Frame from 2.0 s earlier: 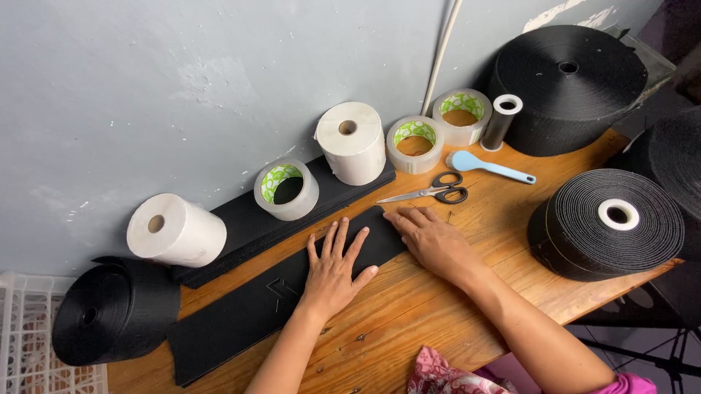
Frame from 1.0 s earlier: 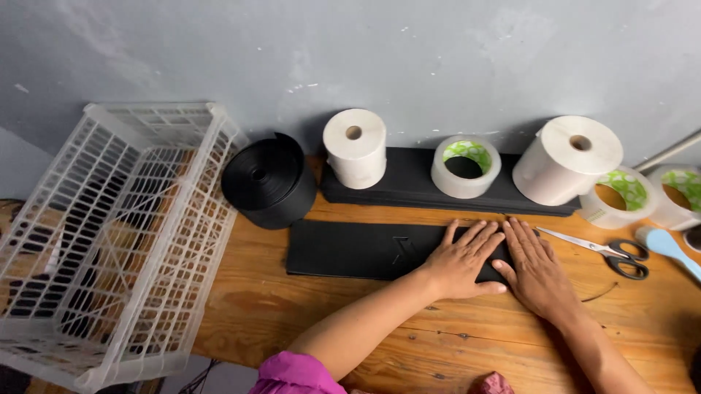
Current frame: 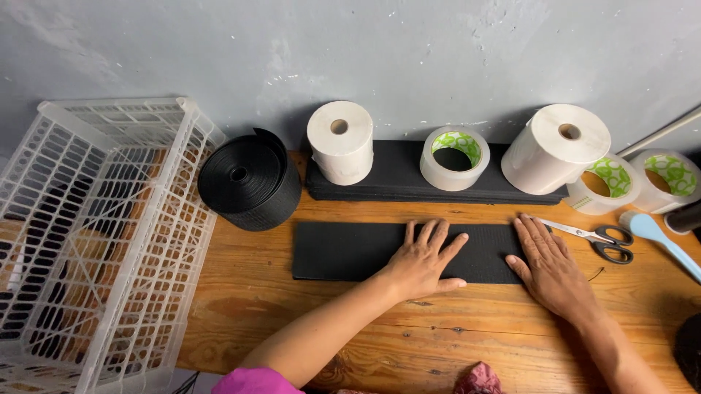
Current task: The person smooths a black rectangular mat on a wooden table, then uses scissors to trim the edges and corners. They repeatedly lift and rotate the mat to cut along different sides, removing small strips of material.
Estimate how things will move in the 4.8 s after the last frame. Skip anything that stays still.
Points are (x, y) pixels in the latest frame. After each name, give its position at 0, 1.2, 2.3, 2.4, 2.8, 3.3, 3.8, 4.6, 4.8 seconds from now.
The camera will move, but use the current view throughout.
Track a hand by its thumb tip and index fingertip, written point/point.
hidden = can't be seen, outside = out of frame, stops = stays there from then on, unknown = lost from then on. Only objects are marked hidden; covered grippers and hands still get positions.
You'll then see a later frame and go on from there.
black rectangular mat: (422, 252) (454, 261) stops
left hand: (464, 284)/(465, 234) (407, 284)/(389, 240) (410, 289)/(371, 240) (409, 289)/(369, 240) (406, 288)/(370, 238) (401, 286)/(368, 238) stops

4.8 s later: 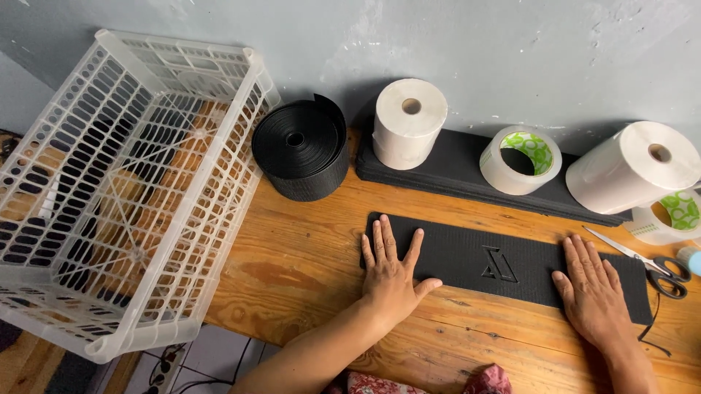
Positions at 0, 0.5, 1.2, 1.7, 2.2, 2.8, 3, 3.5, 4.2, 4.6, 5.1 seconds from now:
left hand: (441, 280)/(419, 228) (442, 284)/(426, 233) (552, 308)/(559, 255) (518, 298)/(540, 254) (515, 297)/(539, 251) (600, 309)/(623, 279) (599, 310)/(629, 283) (592, 307)/(632, 304) (600, 315)/(632, 304) stops
right hand: (557, 277)/(567, 239) (561, 281)/(574, 243) (561, 274)/(569, 241) (533, 274)/(555, 242) (550, 330)/(607, 295) (641, 343)/(653, 304) (688, 374)/(682, 337) (639, 380)/(636, 337) (654, 364)/(642, 335) (630, 317)/(634, 294) (620, 317)/(624, 292)

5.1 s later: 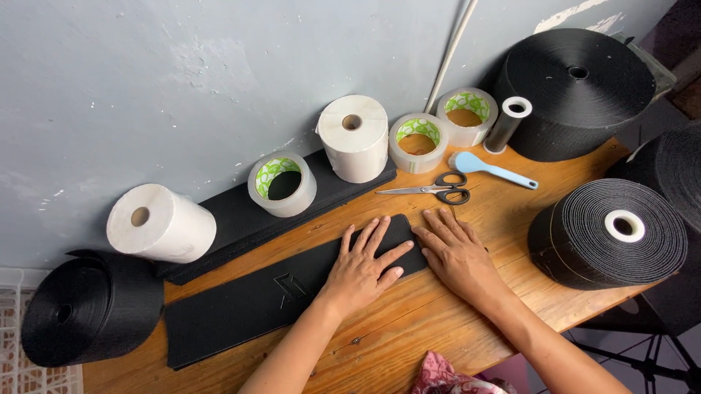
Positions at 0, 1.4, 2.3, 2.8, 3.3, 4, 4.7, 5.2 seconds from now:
black rectangular mat: (295, 291) (292, 288) (294, 289) (300, 283) (300, 299) (288, 309) (290, 307) (290, 300)
left hand: (401, 270)/(413, 242) (397, 227)/(390, 212) (403, 219)/(393, 221) (408, 219)/(403, 216) (415, 240)/(406, 248) (421, 273)/(410, 276) (419, 263)/(404, 262) (422, 260)/(415, 253)
right hand: (425, 251)/(417, 230) (411, 274)/(410, 243) (412, 273)/(412, 242) (421, 256)/(424, 245) (434, 280)/(439, 275) (438, 296)/(446, 295) stops

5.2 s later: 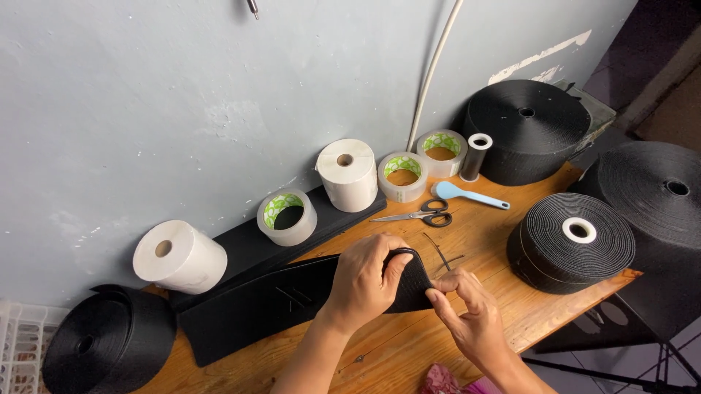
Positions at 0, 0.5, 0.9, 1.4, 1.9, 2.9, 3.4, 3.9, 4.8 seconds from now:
black rectangular mat: (301, 301) (300, 301) (298, 302) (299, 301) (302, 304) (298, 313) (297, 316) (298, 316) (303, 320)
black-handled scissors: (417, 216) (417, 216) (421, 216) (428, 232) (430, 290) (428, 288) (432, 287) stops
right hand: (430, 293)/(433, 290) (449, 238)/(455, 234) (444, 225)/(438, 206) (451, 246)/(458, 234) (444, 325)/(435, 310) (442, 320)/(436, 319) (434, 314)/(441, 311) (446, 324)/(443, 316) (448, 322)/(442, 317)

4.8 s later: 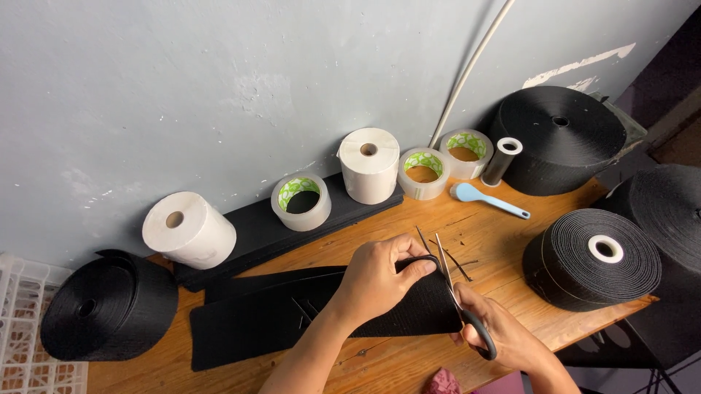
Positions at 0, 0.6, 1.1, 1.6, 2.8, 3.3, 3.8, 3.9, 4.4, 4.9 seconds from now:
black-handled scissors: (453, 298) (451, 295) (450, 293) (447, 288) (458, 296) (460, 293) (466, 296) (466, 295) (470, 297) (472, 301)
left hand: (433, 265)/(423, 264) (434, 265)/(424, 262) (434, 265)/(425, 260) (432, 265)/(424, 263) (439, 276)/(431, 273) (440, 277)/(434, 276) (444, 286)/(436, 284) (445, 287)/(438, 284) (446, 291)/(441, 286) (448, 297)/(445, 292)
right hand: (468, 331)/(456, 324) (462, 330)/(462, 323) (456, 330)/(460, 324) (454, 327)/(458, 319) (455, 332)/(476, 320) (460, 332)/(480, 318) (470, 338)/(488, 319) (469, 337)/(486, 315) (473, 340)/(503, 316) (481, 343)/(508, 321)

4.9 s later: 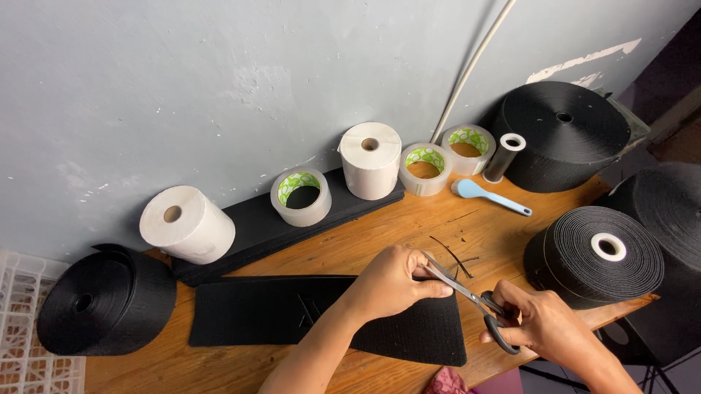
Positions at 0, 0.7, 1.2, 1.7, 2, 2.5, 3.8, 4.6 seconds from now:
black-handled scissors: (472, 297) (478, 300) (479, 302) (480, 304) (478, 306) (472, 305) (460, 258) (449, 247)
left hand: (449, 294)/(446, 288) (456, 306)/(453, 294) (460, 308)/(458, 298) (460, 305)/(460, 298) (457, 303)/(445, 298) (458, 306)/(453, 296) (437, 262)/(425, 263) (431, 253)/(431, 249)
right hand: (480, 339)/(508, 317) (489, 340)/(514, 312) (489, 349)/(514, 316) (490, 350)/(516, 320) (484, 351)/(516, 327) (478, 354)/(494, 325) (470, 278)/(486, 263) (435, 272)/(438, 273)

